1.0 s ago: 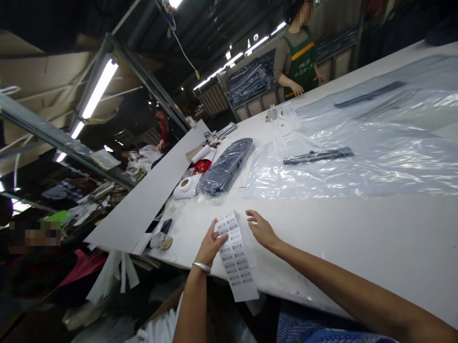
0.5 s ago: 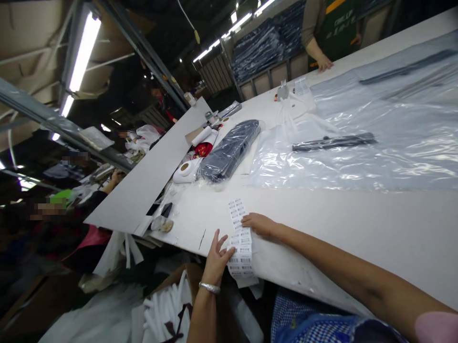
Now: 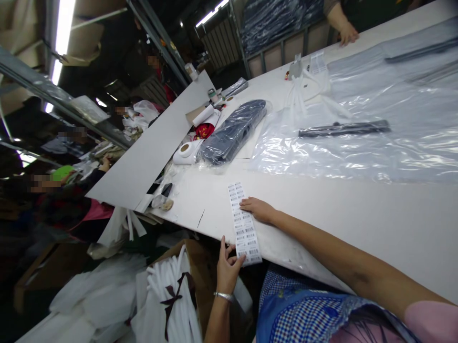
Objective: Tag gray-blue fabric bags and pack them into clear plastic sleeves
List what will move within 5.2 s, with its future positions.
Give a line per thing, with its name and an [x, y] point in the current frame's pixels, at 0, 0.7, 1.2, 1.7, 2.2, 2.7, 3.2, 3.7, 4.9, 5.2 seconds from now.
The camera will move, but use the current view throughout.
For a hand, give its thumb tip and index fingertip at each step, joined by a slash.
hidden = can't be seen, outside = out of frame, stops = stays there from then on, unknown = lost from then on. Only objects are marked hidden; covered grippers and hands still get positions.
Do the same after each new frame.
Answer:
white barcode label strip: [244, 227] [234, 212] [234, 207] [237, 207] [236, 206] [236, 204] [239, 210] [240, 206] [233, 208] [242, 200]
left hand: [245, 254]/[224, 238] [225, 198]/[223, 196] [222, 194]/[221, 191] [222, 193]/[216, 190] [216, 199]/[209, 196] [232, 206]/[225, 201] [235, 189]/[231, 186] [234, 202]/[222, 188] [212, 219]/[204, 212] [221, 234]/[222, 237]
right hand: [248, 211]/[239, 210] [250, 212]/[239, 213] [250, 213]/[239, 212] [249, 211]/[239, 213] [251, 211]/[237, 212] [251, 211]/[237, 206] [251, 211]/[237, 213] [250, 205]/[240, 205] [260, 191]/[261, 189] [271, 183]/[273, 176]

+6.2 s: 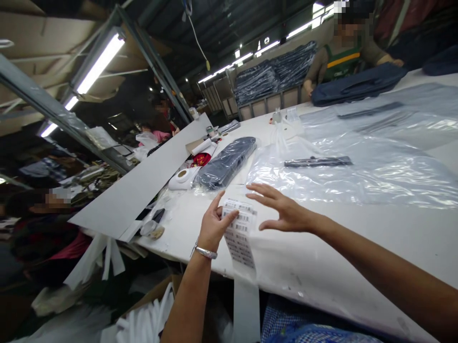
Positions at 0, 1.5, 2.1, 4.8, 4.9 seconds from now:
white barcode label strip: [240, 238] [226, 226] [229, 231] hidden hidden
left hand: [238, 211]/[224, 192] [216, 201]/[210, 196] [223, 222]/[223, 216] unknown
right hand: [259, 219]/[247, 192] [229, 231]/[237, 215] [259, 259]/[250, 250] unknown

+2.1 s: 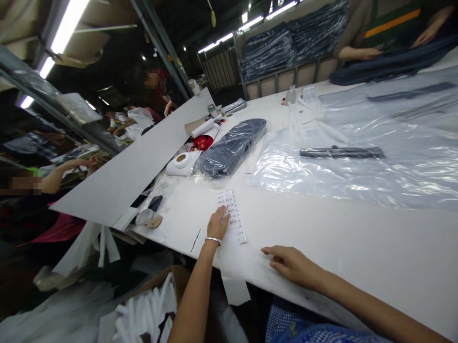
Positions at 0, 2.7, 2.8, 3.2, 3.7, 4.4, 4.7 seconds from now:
white barcode label strip: [233, 224] hidden hidden hidden [238, 214] stops
gray-blue fabric bag: hidden hidden hidden hidden [404, 249] [389, 292] [411, 292]
black and white hang tag: hidden hidden hidden outside [353, 150] [344, 196] [344, 196]

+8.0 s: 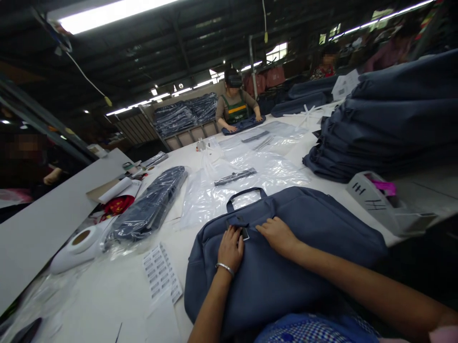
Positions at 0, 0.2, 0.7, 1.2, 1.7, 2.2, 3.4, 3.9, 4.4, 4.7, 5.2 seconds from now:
gray-blue fabric bag: [281, 255] [279, 256] [280, 256] [281, 256] [281, 254] [276, 255] [310, 144] [268, 233] [266, 244] [266, 245] [271, 245]
black and white hang tag: [243, 233] [242, 231] [242, 232] [242, 233] [238, 240] [232, 232] hidden hidden hidden hidden hidden
left hand: [241, 238]/[242, 228] [240, 237]/[242, 227] [241, 237]/[243, 227] [241, 237]/[243, 228] [234, 235]/[238, 228] [253, 242]/[256, 232] [253, 215]/[267, 200] unknown
right hand: [263, 232]/[257, 229] [263, 206]/[254, 199] [259, 209]/[253, 203] [253, 194]/[245, 192] [269, 255]/[261, 250] [308, 284]/[313, 334] [308, 235]/[301, 216] [268, 264]/[256, 260] unknown

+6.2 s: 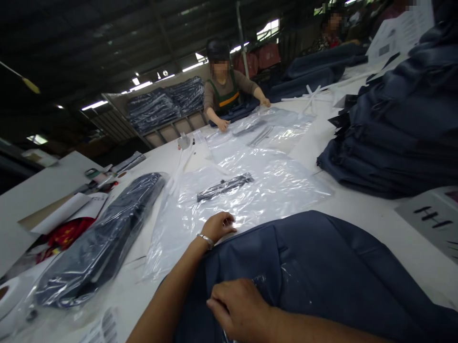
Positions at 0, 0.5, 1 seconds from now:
left hand: [236, 229]/[233, 223] [225, 208]/[226, 213] [228, 213]/[230, 213]
right hand: [210, 308]/[216, 311] [206, 300]/[213, 308] [233, 227]/[227, 223]

